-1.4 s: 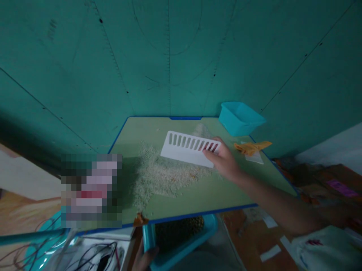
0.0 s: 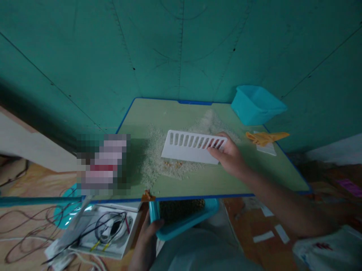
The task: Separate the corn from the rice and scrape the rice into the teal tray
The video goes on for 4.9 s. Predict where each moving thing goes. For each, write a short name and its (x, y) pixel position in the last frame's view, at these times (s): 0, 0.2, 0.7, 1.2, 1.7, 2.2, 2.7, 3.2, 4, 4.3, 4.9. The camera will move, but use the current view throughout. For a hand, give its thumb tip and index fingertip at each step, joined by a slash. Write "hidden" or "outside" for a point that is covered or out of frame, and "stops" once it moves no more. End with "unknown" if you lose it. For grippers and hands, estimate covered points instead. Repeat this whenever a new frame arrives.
white slotted plastic scraper: (193, 147) (192, 152) (191, 156) (189, 165) (189, 167) (190, 173) (191, 177) (193, 183) (214, 166) (213, 171) (213, 182)
pile of rice mixed with corn: (173, 162) (182, 134) (182, 138) (182, 144) (182, 144) (183, 147) (183, 148) stops
right hand: (206, 150)/(213, 143) (206, 154)/(213, 145) (205, 159)/(211, 150) (204, 166)/(210, 156) (204, 167)/(209, 159) (205, 171)/(210, 164) (207, 175)/(212, 170) (210, 181)/(215, 175) (226, 167)/(235, 160) (226, 172)/(235, 166) (226, 179)/(233, 175)

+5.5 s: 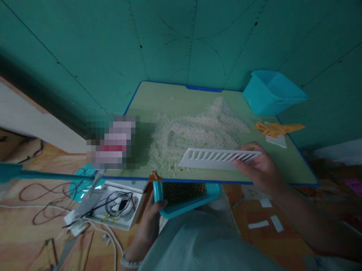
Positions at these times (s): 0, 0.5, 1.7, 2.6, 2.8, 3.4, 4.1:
white slotted plastic scraper: (217, 159) (217, 169) (209, 158) (209, 164) (209, 160) (208, 168) (223, 148)
right hand: (229, 160)/(238, 156) (233, 167)/(240, 166) (222, 160)/(230, 157) (223, 164)/(229, 162) (223, 162)/(230, 159) (223, 167)/(228, 166) (234, 150)/(245, 145)

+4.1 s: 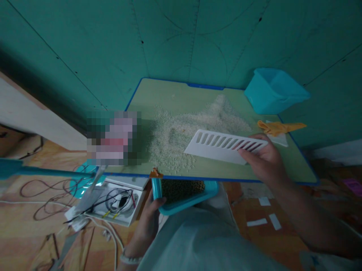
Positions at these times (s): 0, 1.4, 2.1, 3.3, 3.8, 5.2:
white slotted plastic scraper: (223, 146) (225, 157) (224, 162) (220, 166) (192, 149) (174, 144)
pile of rice mixed with corn: (192, 127) (193, 130) (193, 131) (193, 131) (192, 127) (197, 121)
right hand: (235, 147)/(246, 143) (238, 160)/(248, 155) (239, 163)/(247, 160) (235, 165)/(243, 162) (206, 149)/(214, 141) (187, 145)/(192, 138)

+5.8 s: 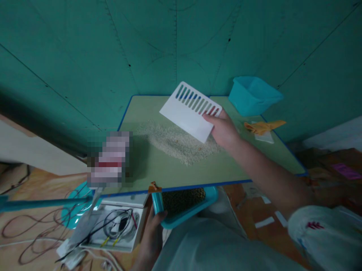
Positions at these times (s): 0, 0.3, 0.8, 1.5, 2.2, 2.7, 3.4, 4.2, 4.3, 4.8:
white slotted plastic scraper: (191, 111) (231, 130) (232, 134) (232, 141) (245, 152) (233, 170) (190, 159) (231, 149) (230, 152) (232, 156)
teal tray holding kernels: (183, 204) (189, 202) (191, 203) (193, 202) (196, 201) (196, 202) (178, 205) (190, 204) stops
pile of rice mixed with corn: (184, 143) (186, 140) (189, 138) (193, 139) (201, 135) (201, 135) (201, 135) (193, 138) stops
left hand: (167, 209)/(165, 192) (170, 205)/(170, 191) (173, 206)/(171, 190) (176, 205)/(174, 190) (178, 204)/(176, 190) (178, 204)/(175, 188) (158, 210)/(159, 197) (170, 209)/(168, 189) stops
right hand: (200, 117)/(205, 109) (241, 129)/(245, 122) (241, 134)/(246, 128) (243, 142)/(246, 135) (258, 151)/(259, 142) (247, 167)/(247, 161) (204, 158)/(207, 153) (242, 150)/(246, 142) (242, 151)/(246, 143) (243, 154)/(246, 145)

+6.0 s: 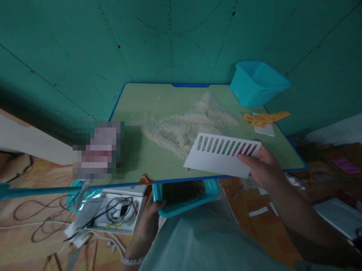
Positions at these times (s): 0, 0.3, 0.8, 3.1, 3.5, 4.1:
white slotted plastic scraper: (222, 154) (217, 160) (231, 142) (175, 145) (173, 152) (175, 159)
teal tray holding kernels: (185, 195) (185, 195) (186, 195) (174, 196) stops
pile of rice mixed with corn: (187, 129) (187, 129) (186, 129) (183, 122) stops
left hand: (163, 199)/(162, 181) (164, 199)/(163, 180) (163, 199)/(165, 183) (153, 198)/(154, 183) unknown
right hand: (235, 154)/(238, 147) (231, 159)/(234, 154) (241, 141)/(248, 132) (187, 143)/(191, 138) (184, 151)/(190, 144) (189, 156)/(192, 151)

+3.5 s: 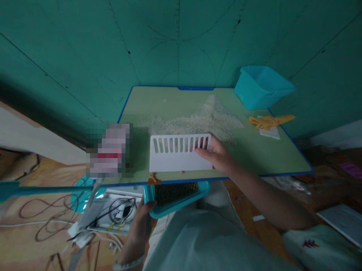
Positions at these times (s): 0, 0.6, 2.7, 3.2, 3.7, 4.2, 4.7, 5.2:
white slotted plastic scraper: (181, 153) (183, 160) (206, 114) (205, 126) (227, 104) (206, 120) (209, 125) (206, 132)
pile of rice mixed with corn: (192, 125) (192, 125) (187, 141) (188, 141) (189, 135) (187, 139) (182, 139) (177, 137)
right hand: (192, 151)/(198, 145) (197, 156)/(199, 152) (219, 113)/(224, 105) (216, 127)/(223, 121) (237, 106)/(246, 99) (217, 120)/(223, 115) (220, 125)/(225, 118) (217, 129)/(222, 122)

